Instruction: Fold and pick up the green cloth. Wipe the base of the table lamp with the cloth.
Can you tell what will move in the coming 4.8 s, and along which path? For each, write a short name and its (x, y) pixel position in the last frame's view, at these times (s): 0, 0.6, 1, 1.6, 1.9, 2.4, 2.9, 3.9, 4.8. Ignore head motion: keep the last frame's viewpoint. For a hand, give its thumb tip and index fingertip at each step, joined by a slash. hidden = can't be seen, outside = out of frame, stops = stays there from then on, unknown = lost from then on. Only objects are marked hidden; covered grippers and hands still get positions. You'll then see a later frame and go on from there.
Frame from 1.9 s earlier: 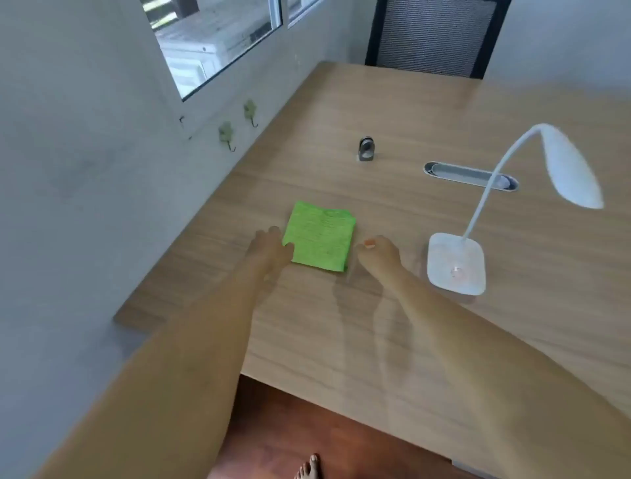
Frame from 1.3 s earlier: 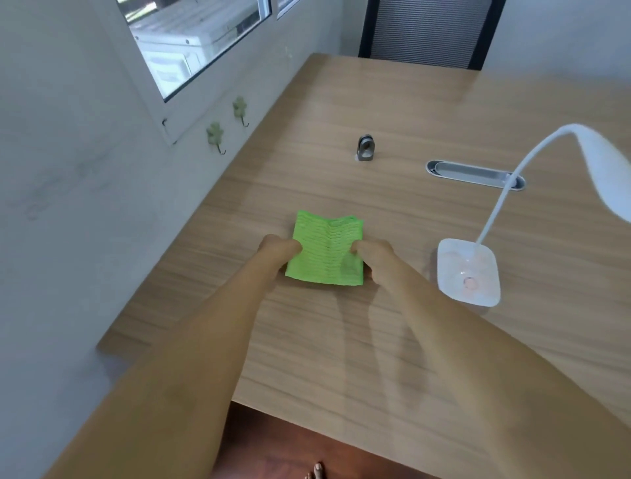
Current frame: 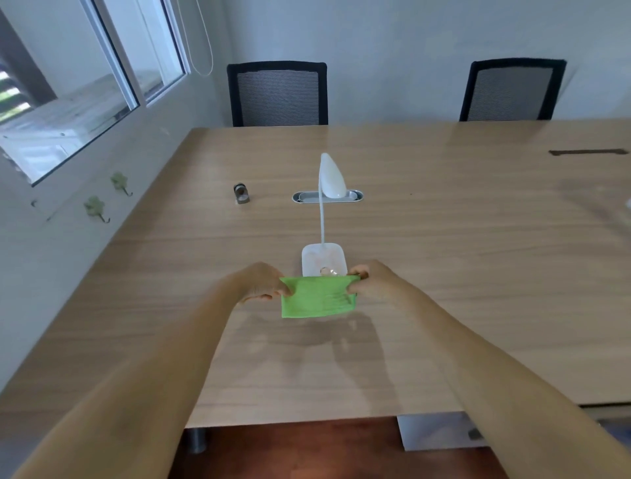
green cloth: (318, 296) (332, 284) (362, 275) (340, 251) (360, 272) (339, 266) (331, 256) (346, 243) (343, 260)
left hand: (289, 293)/(287, 289) (307, 298)/(303, 298) (313, 302)/(309, 303) (313, 279)/(302, 264) (312, 281)/(302, 259) stops
right hand: (349, 290)/(348, 289) (353, 268)/(349, 269) (374, 275)/(370, 253) (356, 263)/(339, 246) (372, 287)/(348, 283) (354, 277)/(333, 276) (347, 262)/(326, 254) (353, 225)/(343, 223) (356, 251)/(351, 248)

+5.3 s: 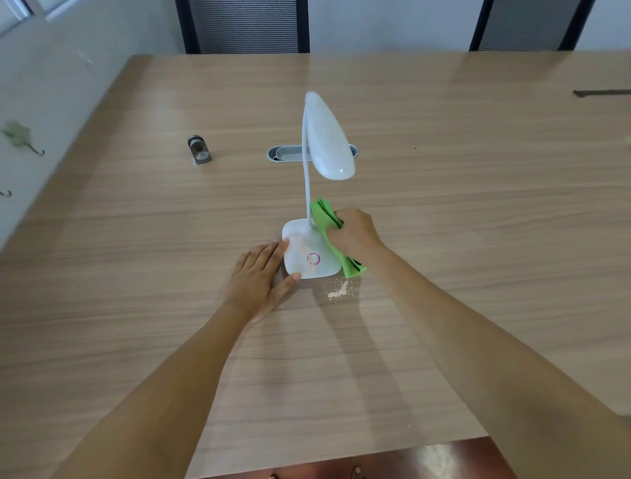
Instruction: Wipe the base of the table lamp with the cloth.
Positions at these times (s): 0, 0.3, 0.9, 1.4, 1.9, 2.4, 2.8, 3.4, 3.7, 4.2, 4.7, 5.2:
green cloth: (331, 235) (334, 226) (329, 252) (339, 264) (350, 253) (355, 252) (355, 250) (375, 254) (384, 249) (370, 264) (360, 270) (363, 277)
white gooseneck table lamp: (311, 244) (311, 244) (311, 244) (311, 248) (316, 253) (322, 247) (323, 247) (339, 256) (350, 259) (346, 258) stops
left hand: (295, 272)/(285, 239) (295, 273)/(284, 238) (299, 275)/(284, 239) (309, 288)/(284, 243) (318, 295)/(298, 265) (301, 262)/(299, 208) (302, 264)/(310, 222) (323, 296)/(302, 274) (329, 276)/(313, 243) (323, 267)/(315, 237) stops
right hand: (337, 231)/(340, 236) (349, 232)/(330, 229) (347, 255)/(322, 243) (347, 263)/(327, 253) (360, 250)/(338, 243) (375, 251)/(346, 239) (375, 248)/(347, 235) (396, 258)/(367, 240) (406, 255)/(380, 234) (391, 275)/(363, 253) (384, 283)/(352, 265) (388, 292)/(352, 275)

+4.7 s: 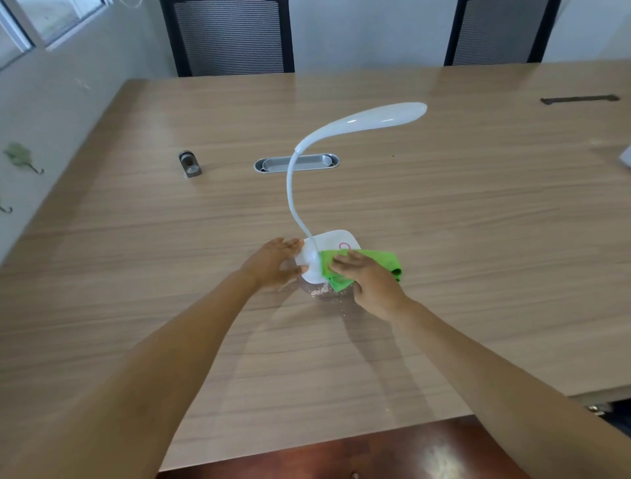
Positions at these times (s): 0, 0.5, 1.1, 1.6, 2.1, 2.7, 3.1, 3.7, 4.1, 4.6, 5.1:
green cloth: (340, 268) (343, 274) (350, 282) (348, 284) (343, 281) (335, 252) (344, 285) (337, 245) (335, 262) (347, 254) (344, 257)
left hand: (305, 267)/(301, 238) (304, 267)/(301, 238) (305, 268)/(300, 241) (304, 267)/(300, 241) (305, 267)/(300, 241) (305, 266)/(299, 238) (304, 267)/(298, 238) (305, 267)/(298, 241) (307, 268)/(294, 245) (308, 292)/(301, 267) (306, 282)/(316, 219)
right hand: (362, 279)/(333, 264) (366, 287)/(332, 272) (376, 283)/(343, 269) (367, 289)/(334, 277) (369, 283)/(339, 269) (358, 257)/(332, 237) (371, 297)/(338, 275) (359, 264)/(341, 233) (347, 281)/(335, 253) (364, 264)/(336, 249) (362, 266)/(343, 244)

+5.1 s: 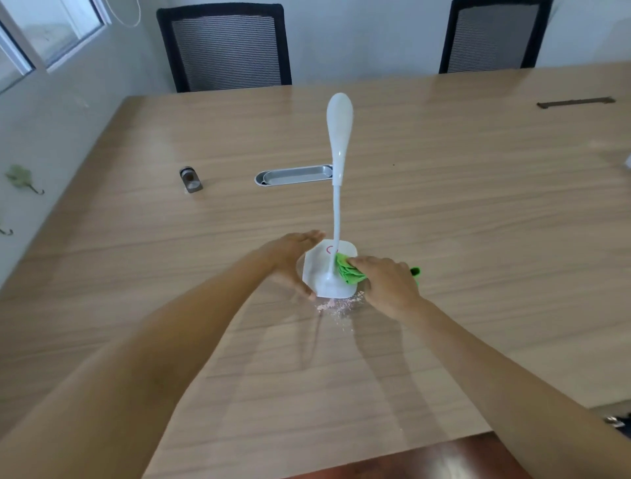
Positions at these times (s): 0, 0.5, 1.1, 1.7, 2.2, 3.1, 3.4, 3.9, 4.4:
green cloth: (350, 271) (346, 268) (339, 270) (340, 285) (345, 307) (325, 304) (322, 303) (324, 305) (338, 261)
white gooseneck table lamp: (330, 270) (328, 270) (314, 282) (314, 284) (315, 283) (308, 275) stops
left hand: (312, 297)/(320, 232) (324, 305)/(314, 242) (324, 319)/(279, 280) (304, 306)/(297, 252) (305, 306)/(297, 251) (295, 310)/(279, 254) stops
right hand: (368, 280)/(348, 257) (366, 276)/(344, 253) (358, 277)/(338, 253) (363, 296)/(333, 268) (363, 309)/(336, 285) (343, 302)/(316, 283) (338, 308)/(313, 289) (341, 300)/(310, 286) (359, 264)/(337, 243)

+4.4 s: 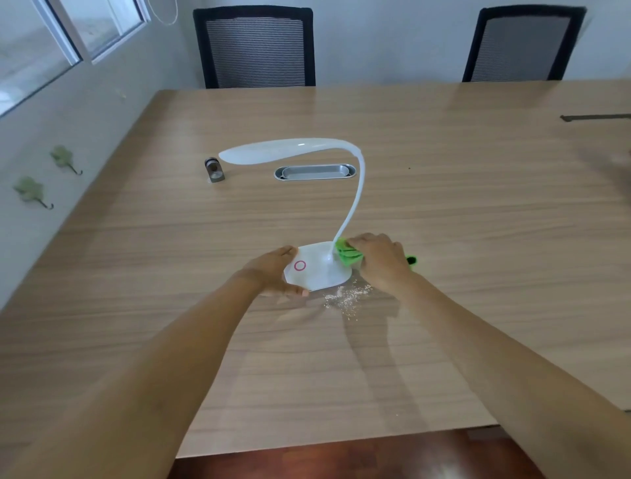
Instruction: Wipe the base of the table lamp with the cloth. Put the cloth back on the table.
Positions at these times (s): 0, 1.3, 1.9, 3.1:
green cloth: (348, 254) (330, 273) (375, 282) (186, 292)
left hand: (307, 293)/(294, 242) (317, 292)/(288, 259) (317, 279)/(290, 277) (152, 290)/(149, 290)
right hand: (368, 257)/(348, 237) (344, 273)/(327, 261) (374, 266)/(379, 262) (210, 300)/(215, 303)

